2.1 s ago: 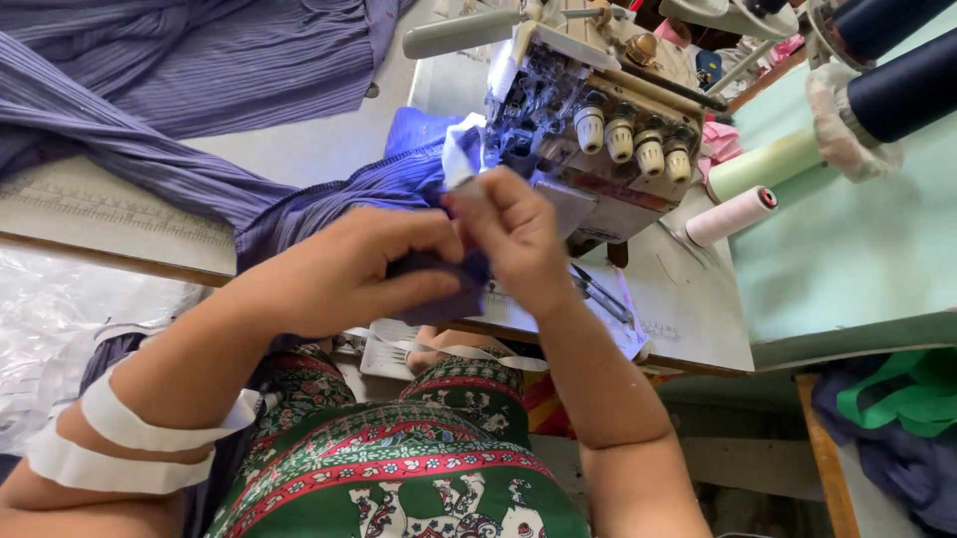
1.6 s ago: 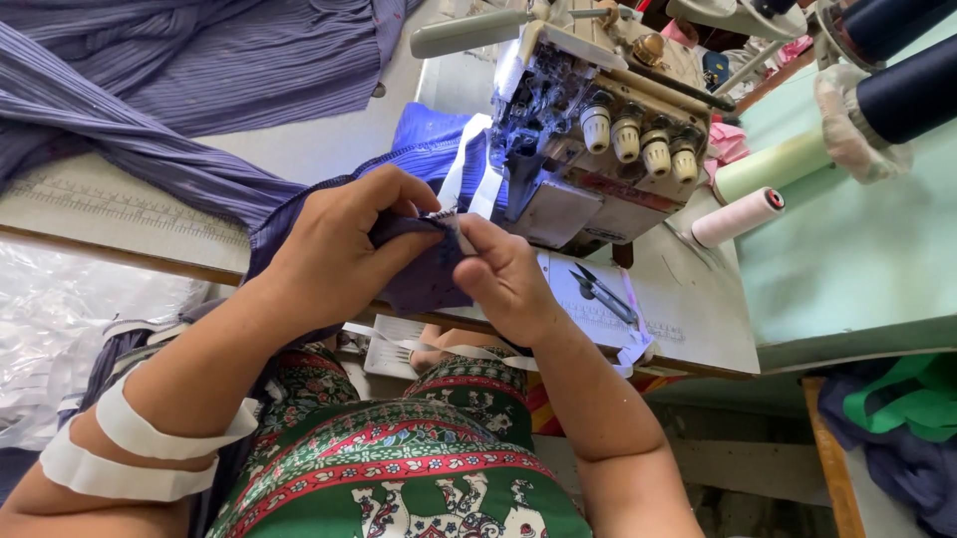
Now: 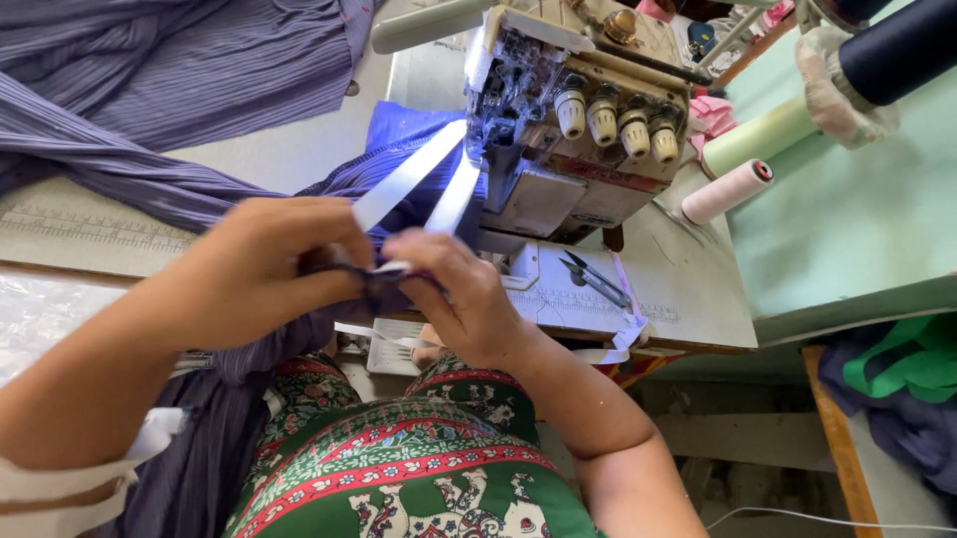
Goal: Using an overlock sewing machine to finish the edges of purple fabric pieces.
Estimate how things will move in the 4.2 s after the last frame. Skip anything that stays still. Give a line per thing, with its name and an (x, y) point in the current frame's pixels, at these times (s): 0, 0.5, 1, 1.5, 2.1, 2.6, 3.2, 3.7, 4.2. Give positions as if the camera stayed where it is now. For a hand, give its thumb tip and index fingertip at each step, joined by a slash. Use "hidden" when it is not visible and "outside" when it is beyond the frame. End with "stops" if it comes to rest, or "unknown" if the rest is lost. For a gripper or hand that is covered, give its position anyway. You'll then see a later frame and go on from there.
purple pleated garment: (321, 202) (263, 255) (295, 218) (309, 227) (386, 160) (398, 151) (410, 215) (328, 241) (369, 201)
white elastic loop: (426, 179) (262, 210) (273, 150) (315, 145) (470, 215) (471, 213) (464, 157) (430, 268) (459, 230)
left hand: (355, 283)/(357, 274) (49, 353)/(44, 322) unknown
right hand: (409, 281)/(392, 253) (403, 234)/(399, 231) (421, 289)/(419, 262) (417, 304)/(409, 298) (473, 310)/(459, 302) (465, 306)/(454, 298) (488, 194)/(474, 181) (466, 286)/(444, 268) (446, 394)/(437, 387)

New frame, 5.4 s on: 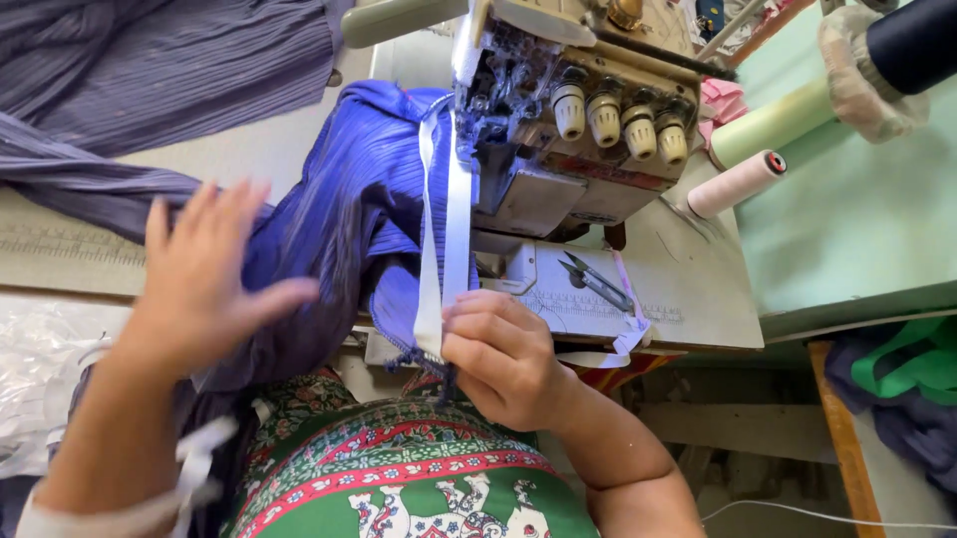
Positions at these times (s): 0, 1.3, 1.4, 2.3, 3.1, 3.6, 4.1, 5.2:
purple pleated garment: (336, 224) (240, 219) (243, 217) (264, 197) (268, 185) (318, 192) (223, 169) (213, 153)
white elastic loop: (453, 239) (459, 251) (457, 250) (468, 217) (463, 164) (421, 159) (423, 135) (425, 124)
left hand: (318, 279)/(278, 186) (436, 230)/(452, 199) (439, 222)/(454, 194) (445, 225)/(453, 189) (452, 176)/(441, 155) (258, 263)/(209, 193) unknown
right hand: (457, 349)/(439, 347) (447, 371)/(437, 372) (445, 356)/(432, 356) (482, 301)/(458, 294) (482, 216)/(466, 202) (487, 194)/(473, 174) (437, 236)/(471, 263) (475, 246)/(485, 208)

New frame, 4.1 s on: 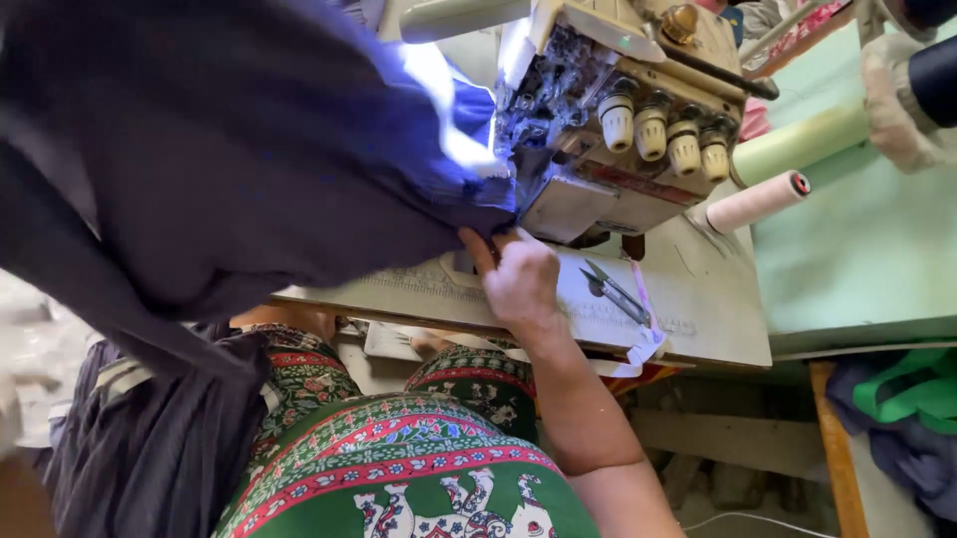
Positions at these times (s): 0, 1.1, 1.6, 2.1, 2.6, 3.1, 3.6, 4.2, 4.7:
purple pleated garment: (254, 157) (259, 144) (251, 136) (280, 147) (286, 150) (287, 148) (288, 146) (276, 149) (252, 161)
white elastic loop: (456, 134) (470, 126) (496, 153) (502, 161) (434, 132) (436, 145) (500, 174) (425, 126) (425, 136)
right hand: (463, 237)/(494, 265) (507, 251)/(522, 214) (537, 198)/(534, 207) (518, 207)/(522, 186) (538, 210)/(543, 201) (540, 196)/(541, 182) (487, 223)/(499, 237) (497, 219)/(501, 240) (498, 221)/(494, 241)

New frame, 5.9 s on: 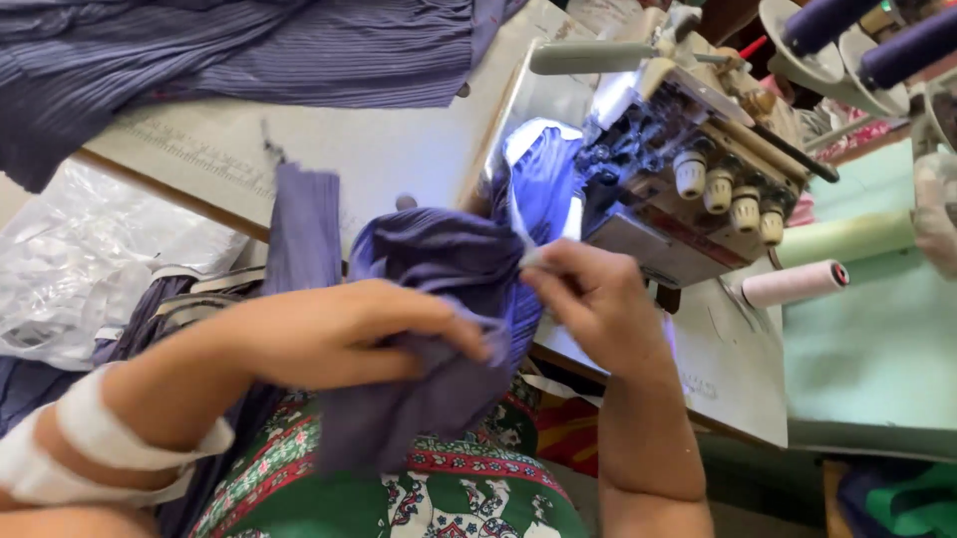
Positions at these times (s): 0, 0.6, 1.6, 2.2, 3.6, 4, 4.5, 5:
purple pleated garment: (434, 276) (490, 218) (487, 138) (463, 178) (406, 164) (432, 169) (418, 185) (414, 189)
white elastic loop: (561, 209) (517, 205) (573, 225) (565, 251) (440, 194) (452, 201) (412, 244) (390, 246)
left hand: (420, 353)/(476, 342) (431, 244)/(420, 242) (351, 139)/(377, 144) (390, 304)/(358, 307) (324, 190)/(284, 209) (332, 178)/(305, 200) (144, 304)/(127, 304) (129, 240)/(96, 277)
right hand: (527, 278)/(528, 285) (489, 297)/(472, 282) (550, 274)/(535, 273) (630, 234)/(622, 229) (474, 245)/(488, 211) (512, 237)/(504, 227) (534, 234)/(524, 226) (521, 219)/(529, 218)

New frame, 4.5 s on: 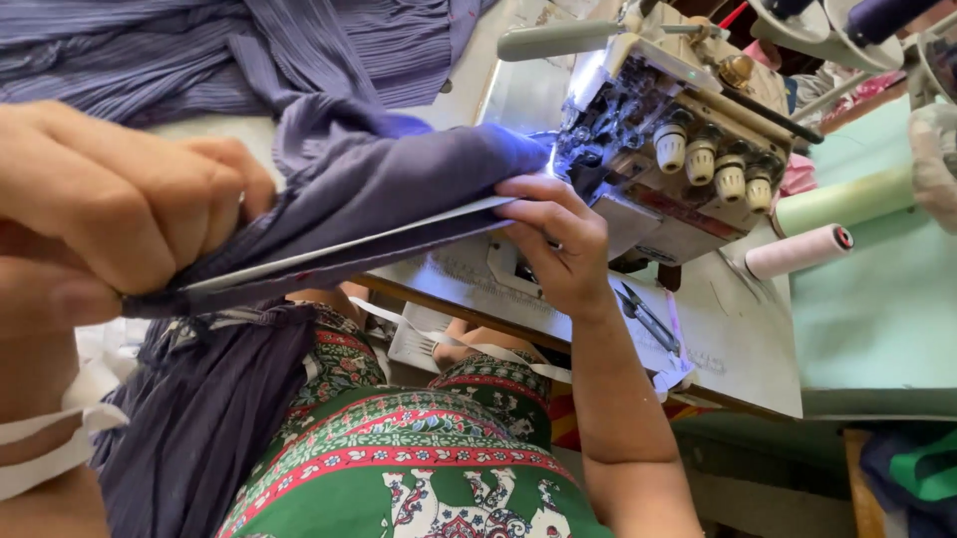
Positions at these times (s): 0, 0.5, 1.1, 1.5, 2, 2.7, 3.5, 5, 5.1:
purple pleated garment: (381, 179) (381, 185) (426, 170) (428, 157) (427, 159) (411, 143) (515, 163) (487, 288) (485, 287)
white elastic loop: (381, 236) (364, 240) (567, 240) (565, 233) (563, 229) (567, 199) (541, 224) (560, 270) (560, 269)
left hand: (116, 299)/(110, 304) (106, 247)/(89, 287) (527, 261)/(537, 249) (508, 242)/(515, 235) (514, 240)/(518, 234) (516, 198)/(513, 205) (518, 264)/(498, 268) (500, 242)/(539, 203) (501, 239)/(540, 201)
right hand: (510, 220)/(500, 213) (496, 207)/(503, 204) (538, 311)/(530, 299) (561, 307)/(545, 300) (549, 305)/(534, 298) (568, 235)/(563, 220) (565, 210)/(559, 198) (545, 412)/(529, 405) (543, 407)/(527, 403)

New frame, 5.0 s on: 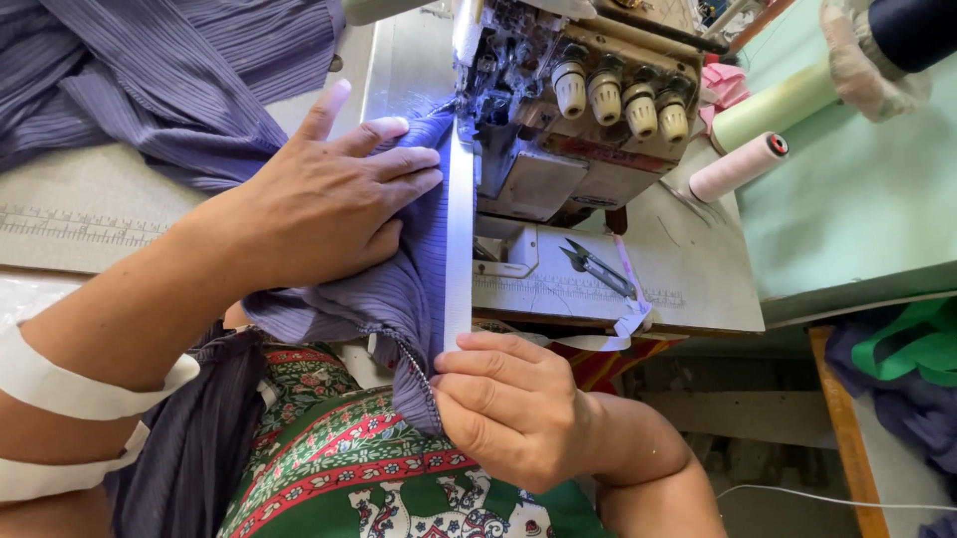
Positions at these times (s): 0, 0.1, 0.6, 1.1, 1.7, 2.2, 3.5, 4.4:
purple pleated garment: (381, 284) (379, 283) (372, 247) (380, 259) (353, 238) (397, 101) (393, 110) (413, 133)
white elastic loop: (459, 247) (460, 246) (457, 205) (466, 209) (461, 170) (462, 176) (453, 160) (456, 178)
left hand: (400, 225)/(436, 173) (400, 222)/(435, 171) (408, 175)/(444, 151) (420, 206)/(440, 191) (435, 167)/(450, 165) (439, 204)/(450, 191) (429, 218)/(412, 227) (423, 269)/(406, 283)
right hand: (448, 415)/(439, 406) (447, 410)/(439, 404) (441, 320)/(431, 308) (469, 347)/(450, 336) (453, 250)/(448, 239) (461, 276)/(443, 258) (485, 201)/(474, 183) (537, 193)/(536, 194)

